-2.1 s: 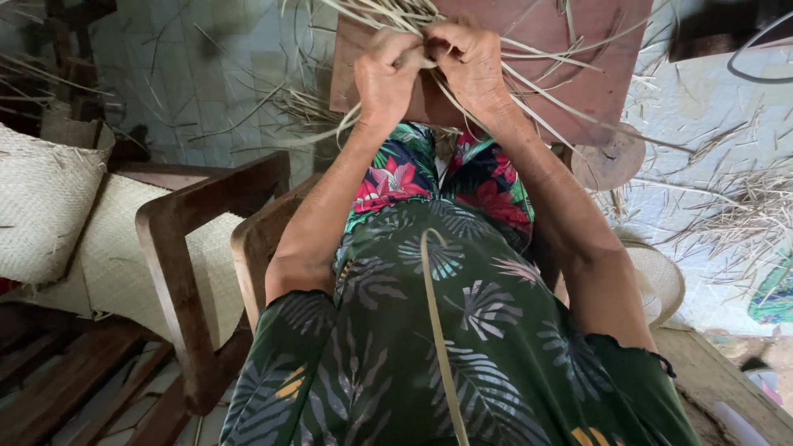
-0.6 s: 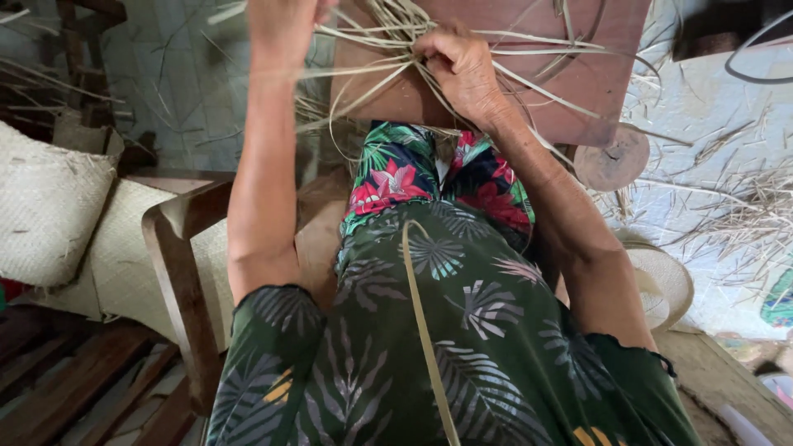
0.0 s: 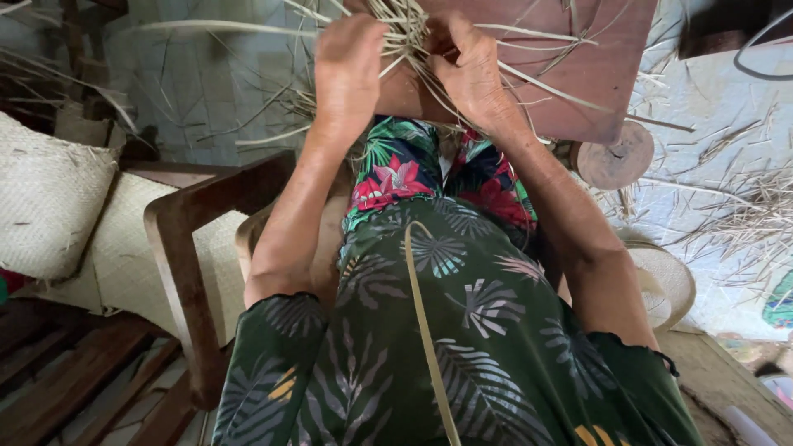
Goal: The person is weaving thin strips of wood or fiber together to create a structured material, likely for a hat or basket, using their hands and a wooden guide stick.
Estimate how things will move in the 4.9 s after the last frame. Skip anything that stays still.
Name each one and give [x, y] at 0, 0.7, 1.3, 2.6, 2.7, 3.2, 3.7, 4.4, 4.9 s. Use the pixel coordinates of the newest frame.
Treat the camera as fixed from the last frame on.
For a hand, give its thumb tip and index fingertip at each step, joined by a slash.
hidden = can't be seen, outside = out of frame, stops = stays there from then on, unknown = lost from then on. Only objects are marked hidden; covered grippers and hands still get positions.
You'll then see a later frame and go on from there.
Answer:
left hand: [386, 42]/[382, 31] [402, 41]/[400, 45] [409, 40]/[399, 46] [407, 38]/[406, 40] [407, 37]/[407, 41] [406, 37]/[393, 53] [408, 31]/[377, 47] [405, 34]/[378, 48] [406, 37]/[379, 56]
right hand: [440, 56]/[427, 24] [430, 36]/[413, 29] [431, 24]/[414, 28] [424, 39]/[416, 49] [424, 35]/[416, 48] [416, 40]/[416, 36] [413, 70]/[417, 64] [412, 70]/[399, 65] [387, 66]/[413, 78]

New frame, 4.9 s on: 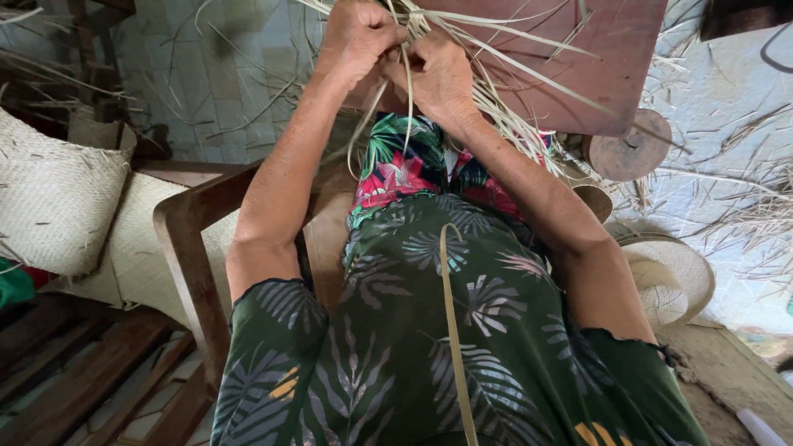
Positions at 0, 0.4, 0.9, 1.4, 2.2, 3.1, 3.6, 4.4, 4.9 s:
partly woven bundle of straw strips: [411, 25] [413, 26] [413, 23] [413, 25] [408, 20] [409, 22] [402, 21] [429, 34] [432, 32]
left hand: [407, 30]/[379, 51] [406, 29]/[377, 47] [399, 53]/[401, 45] [395, 55]/[393, 49] [374, 40]/[390, 27] [397, 34]/[398, 39] [406, 34]/[392, 51] [420, 47]/[408, 66] [423, 44]/[420, 47]
right hand: [388, 61]/[414, 72] [425, 42]/[417, 51] [423, 40]/[426, 56] [418, 47]/[421, 59] [414, 39]/[420, 50] [414, 46]/[422, 33] [396, 16]/[398, 26] [446, 71]/[456, 64] [441, 21]/[441, 12]

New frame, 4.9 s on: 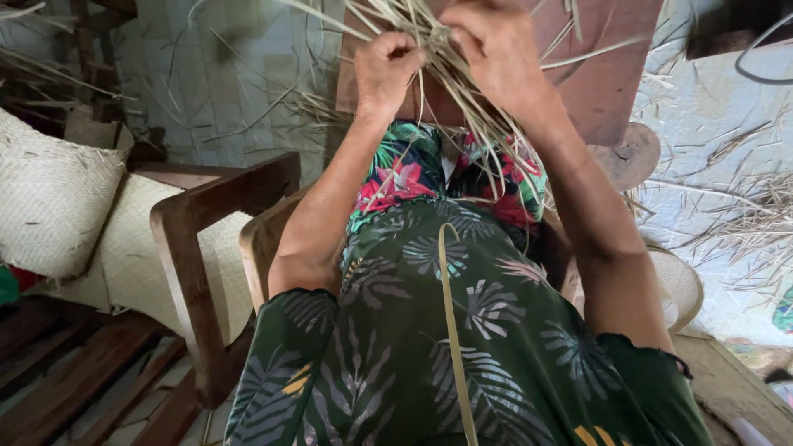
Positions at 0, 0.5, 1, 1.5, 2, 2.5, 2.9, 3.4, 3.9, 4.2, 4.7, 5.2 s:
left hand: [426, 51]/[423, 54] [425, 48]/[421, 49] [424, 48]/[422, 51] [428, 44]/[423, 49] [427, 44]/[419, 34] [436, 43]/[432, 40] [428, 34]/[421, 55] [430, 44]/[416, 53] [423, 48]/[423, 42] [422, 49]/[425, 54] [420, 57]/[426, 56] [416, 57]/[420, 60]
right hand: [446, 28]/[445, 20] [438, 33]/[423, 36] [432, 31]/[420, 41] [443, 23]/[438, 32] [431, 36]/[425, 33] [428, 38]/[427, 36] [432, 38]/[431, 39] [438, 40]/[445, 35] [447, 47]/[448, 53] [430, 53]/[427, 55] [446, 42]/[428, 42] [418, 53]/[429, 58]

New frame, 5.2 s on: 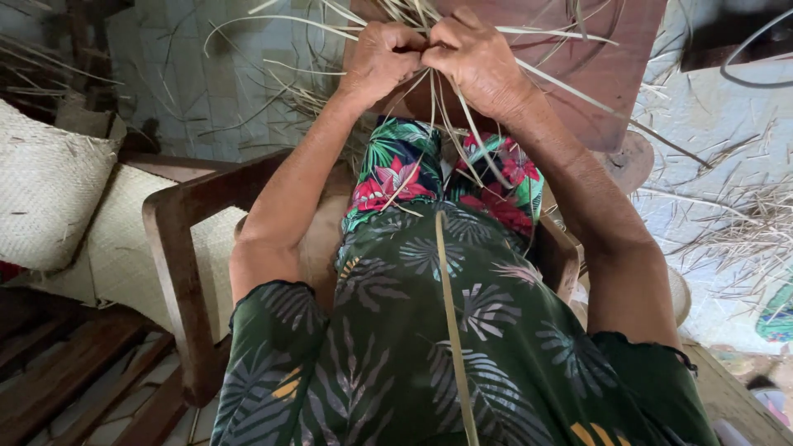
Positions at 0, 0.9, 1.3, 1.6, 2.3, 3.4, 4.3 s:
left hand: [420, 58]/[424, 60] [424, 58]/[430, 53] [430, 54]/[423, 61] [430, 53]/[420, 60] [430, 48]/[428, 50] [428, 45]/[421, 43] [423, 27]/[414, 51]
right hand: [423, 54]/[434, 58] [441, 60]/[433, 47] [420, 37]/[429, 41] [429, 38]/[425, 23] [423, 37]/[435, 42] [451, 58]/[434, 41] [438, 46]/[425, 38]

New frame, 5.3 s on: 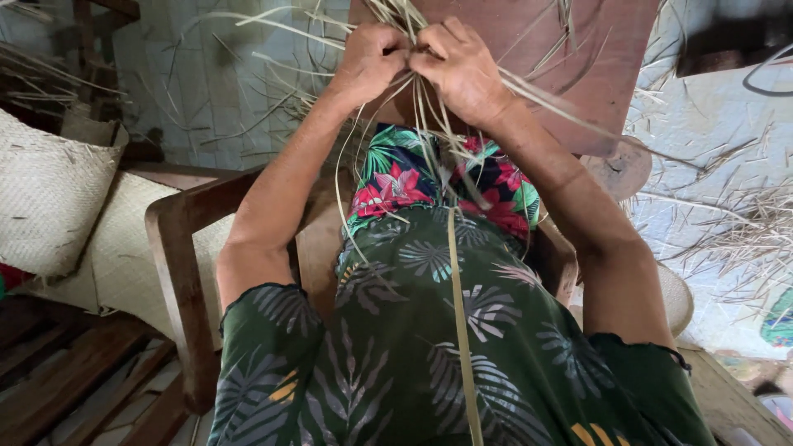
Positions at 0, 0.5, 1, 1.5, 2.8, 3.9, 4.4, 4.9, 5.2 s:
partly woven bundle of straw strips: [413, 50] [414, 49] [416, 48] [416, 52] [421, 48] [440, 40] [440, 43] [431, 39] [435, 39]
left hand: [408, 54]/[407, 63] [413, 55]/[407, 63] [412, 50]/[409, 61] [415, 53]/[415, 61] [416, 61]/[410, 65] [439, 38]/[429, 48] [436, 44]/[419, 47] stops
right hand: [417, 60]/[416, 59] [414, 45]/[414, 48] [418, 38]/[414, 50] [417, 66]/[416, 70] [414, 47]/[426, 50] [446, 69]/[463, 62] [445, 60]/[458, 49] [448, 38]/[434, 30] [452, 38]/[434, 37]

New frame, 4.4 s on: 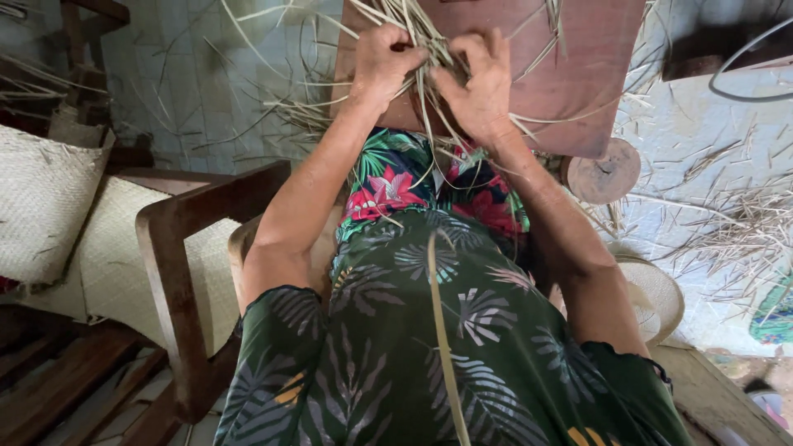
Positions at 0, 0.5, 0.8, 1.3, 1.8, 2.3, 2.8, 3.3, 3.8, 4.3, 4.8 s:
partly woven bundle of straw strips: [432, 50] [423, 46] [428, 45] [420, 53] [421, 55] [414, 55] [421, 48] [420, 52] [420, 46] [416, 56] [402, 49]
left hand: [429, 50]/[412, 53] [423, 51]/[418, 52] [423, 49]/[414, 49] [424, 20]/[412, 53] [344, 10]/[365, 25] [391, 69]/[395, 70] [411, 61]/[402, 62] [395, 62]/[399, 66] [415, 46]/[407, 46] [402, 51]/[398, 57] [392, 55]/[399, 57]
right hand: [437, 66]/[451, 56] [440, 44]/[426, 37] [445, 44]/[426, 44] [435, 48]/[422, 51] [433, 51]/[423, 48] [418, 77]/[438, 71] [437, 64]/[443, 62] [447, 52]/[447, 58] [431, 62]/[436, 71] [424, 79]/[436, 81] [408, 65]/[409, 57]

